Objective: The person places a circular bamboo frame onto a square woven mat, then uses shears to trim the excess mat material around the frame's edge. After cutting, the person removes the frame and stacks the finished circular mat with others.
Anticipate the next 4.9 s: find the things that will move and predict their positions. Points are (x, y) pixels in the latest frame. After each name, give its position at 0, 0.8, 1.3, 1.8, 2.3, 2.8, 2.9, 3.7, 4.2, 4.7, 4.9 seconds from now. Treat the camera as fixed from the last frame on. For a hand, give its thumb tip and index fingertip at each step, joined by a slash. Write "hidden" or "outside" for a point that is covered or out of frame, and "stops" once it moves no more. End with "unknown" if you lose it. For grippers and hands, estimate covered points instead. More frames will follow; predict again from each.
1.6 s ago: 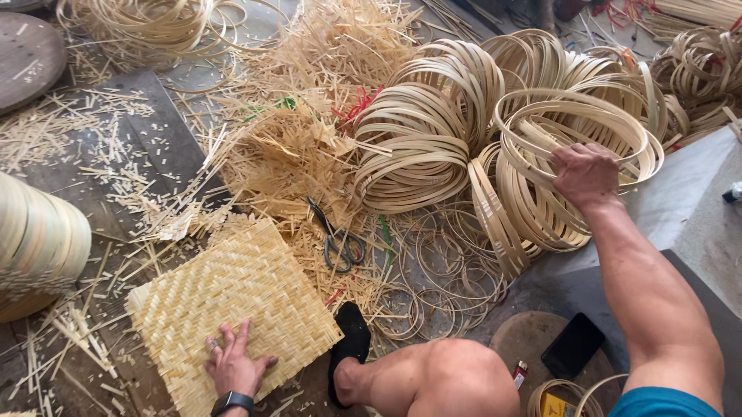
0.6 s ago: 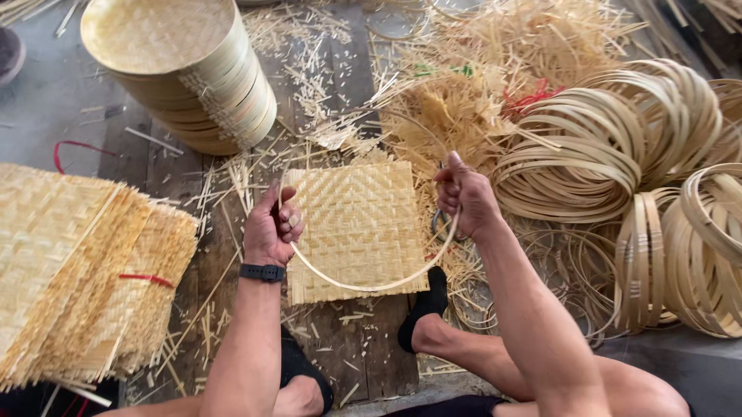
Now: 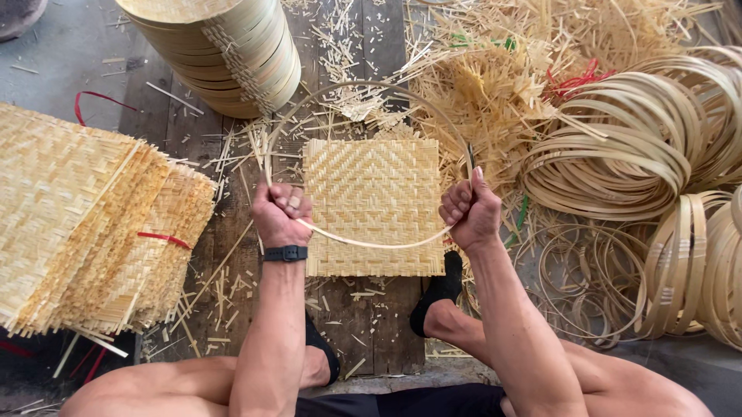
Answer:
circular bamboo hoop: (369, 164) (371, 183) (381, 226) (367, 208) (359, 212) (361, 214) (361, 212) (363, 217) (361, 224) (374, 216) (368, 213)
left hand: (256, 177)/(273, 196) (273, 180)/(284, 201) (293, 191)/(294, 210) (279, 198)/(290, 215) (296, 214)/(293, 211) (303, 223)/(295, 217) (303, 222)/(296, 216) (308, 223)/(303, 221) (311, 202)/(304, 195) (367, 161)/(367, 159) (366, 160)/(367, 154)
right hand: (483, 166)/(470, 198) (471, 174)/(456, 197) (464, 174)/(478, 198) (450, 185)/(449, 216) (417, 204)/(420, 202) (421, 209)/(425, 204) (420, 207)/(425, 204) (422, 212)/(427, 212) (416, 208)/(425, 202) (342, 273)/(340, 238) (365, 197)/(366, 178)

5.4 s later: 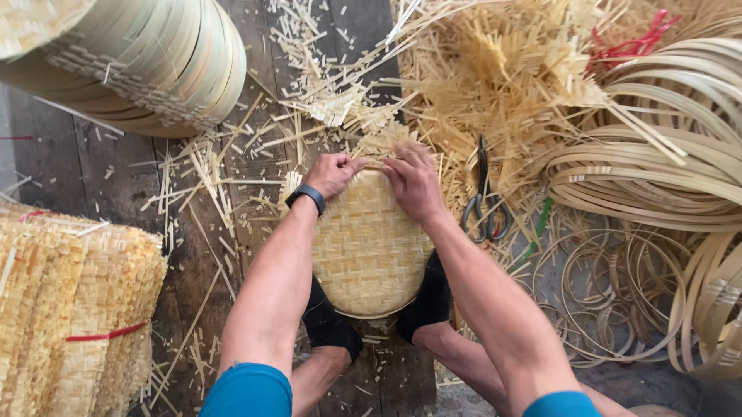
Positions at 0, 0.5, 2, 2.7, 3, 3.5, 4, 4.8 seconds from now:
circular bamboo hoop: (371, 241) (365, 242) (368, 208) (376, 263) (374, 265) (384, 274) (384, 270) (370, 261)
woven bamboo mat: (370, 239) (366, 240) (368, 204) (376, 262) (374, 261) (385, 270) (384, 268) (374, 259)
round wooden mold: hidden hidden hidden (376, 256) (375, 266) (386, 274) (386, 271) (372, 261)
black shears: (483, 195) (483, 195) (483, 195) (483, 195) (483, 195) (483, 195) (488, 203) (451, 241)
left hand: (367, 162)/(353, 177) (361, 163)/(354, 177) (279, 200)/(277, 211) (246, 231)/(284, 220) (296, 247)/(281, 236) (361, 287)/(331, 253) (428, 258)/(378, 230) (404, 284)/(404, 236)
right hand: (395, 158)/(396, 154) (411, 171)/(412, 191) (492, 258)/(496, 249) (487, 225)/(454, 236) (445, 245)/(448, 233) (406, 276)/(412, 234) (487, 234)/(508, 217) (453, 252)/(474, 244)

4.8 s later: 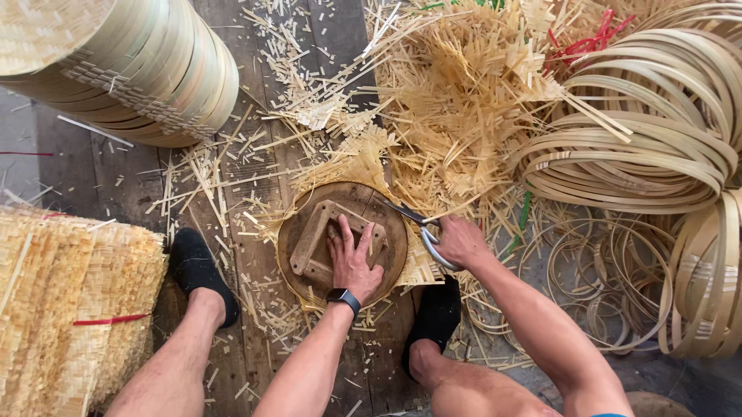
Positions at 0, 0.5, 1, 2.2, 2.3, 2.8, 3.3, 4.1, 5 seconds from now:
circular bamboo hoop: (343, 247) (348, 243) (349, 246) (350, 256) (349, 254) (348, 263) stops
woven bamboo mat: (347, 244) (349, 243) (352, 247) (350, 259) (349, 256) (347, 266) stops
round wooden mold: (343, 246) (347, 241) (348, 246) (350, 256) (349, 254) (348, 262) stops
black shears: (422, 226) (424, 227) (424, 219) (410, 216) (408, 212) (412, 219) (408, 216) (410, 220) (413, 225)
left hand: (377, 267)/(372, 220) (373, 275)/(381, 230) (363, 283)/(387, 243) (378, 294)/(367, 242) (375, 295)/(367, 244) (352, 310)/(367, 261) (387, 280)/(361, 227) (376, 302)/(381, 250) (386, 288)/(360, 246)
right hand: (424, 236)/(446, 229) (432, 240)/(446, 239) (429, 230)/(447, 228) (418, 222)/(434, 214) (416, 219)/(434, 220) (425, 221)/(437, 218) (416, 230)/(436, 214) (420, 230)/(439, 214) (433, 232)/(445, 218)

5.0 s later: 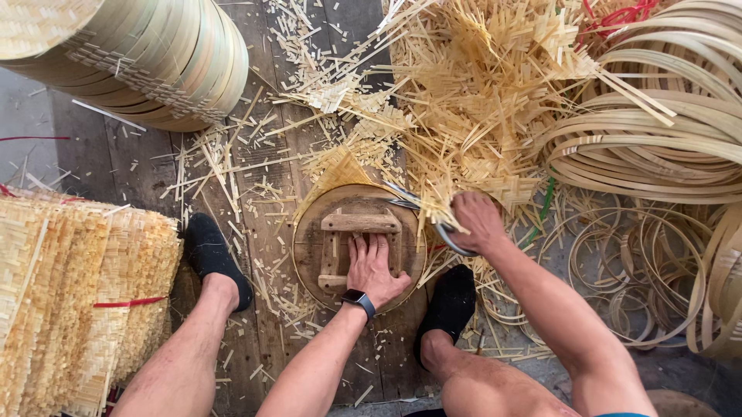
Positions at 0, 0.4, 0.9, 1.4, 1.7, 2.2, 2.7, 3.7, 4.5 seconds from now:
black shears: (431, 212) (444, 214) (442, 213) (441, 211) (446, 207) (431, 201) (498, 246) (498, 196) (498, 196)
left hand: (403, 275)/(377, 231) (393, 291)/(384, 238) (378, 301)/(391, 253) (365, 304)/(390, 265) (351, 294)/(378, 278) (345, 299)/(371, 283) (351, 291)/(369, 284) (385, 182)/(379, 177) (339, 197)/(333, 194)
right hand: (452, 219)/(465, 206) (454, 223)/(469, 207) (452, 219)/(467, 206) (445, 221)/(469, 217) (460, 212)/(471, 214) (444, 208)/(458, 201) (490, 259)/(504, 260) (439, 228)/(444, 222) (504, 194)/(503, 191)

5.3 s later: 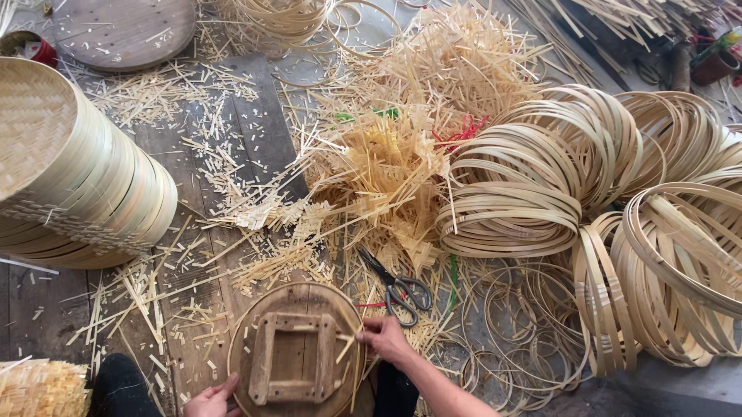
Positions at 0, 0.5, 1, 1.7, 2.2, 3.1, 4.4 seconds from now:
circular bamboo hoop: (297, 353) (296, 342) (286, 342) (285, 315) (231, 328) (300, 299) outside
woven bamboo mat: (297, 353) (296, 342) (286, 342) (285, 315) (231, 328) (300, 299) outside
round wooden mold: (296, 354) (294, 343) (283, 352) (357, 355) (309, 344) (247, 361) (247, 361)
left hand: (236, 371)/(236, 381) (276, 382)/(268, 389) (253, 388)/(237, 390) (246, 352)/(240, 336) (133, 339)/(149, 352) (287, 377)/(297, 362) outside
right hand: (358, 335)/(361, 323) (360, 333)/(364, 332) (316, 338)/(324, 314) (393, 329)/(360, 323) (366, 323)/(332, 334) (353, 362)/(351, 360) (355, 358)/(356, 358)

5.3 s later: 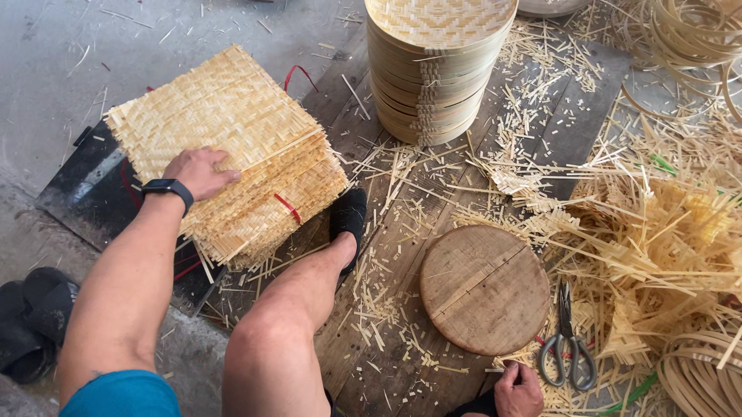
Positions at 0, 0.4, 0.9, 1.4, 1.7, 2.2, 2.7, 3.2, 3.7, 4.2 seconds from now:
woven bamboo mat: (211, 122) (203, 123) (217, 146) (192, 74) (275, 57) (473, 295) (471, 287) (512, 319) (470, 285) (481, 287)
left hand: (238, 176)/(222, 154) (226, 170)/(222, 175) (261, 209)/(237, 173) (138, 110)/(131, 125) (254, 138)/(234, 126) (429, 311)/(423, 302) (399, 264)/(391, 261) (470, 359)/(473, 354) (404, 264)/(399, 256) (441, 348)/(475, 299)
right hand: (513, 363)/(512, 360) (512, 359)/(512, 357) (513, 355)/(513, 354) (512, 359)/(512, 357) (498, 356)/(497, 356) (512, 340)/(514, 338) (470, 324)/(502, 301) (454, 322)/(473, 298) (450, 320)/(469, 291) (481, 325)/(499, 297)

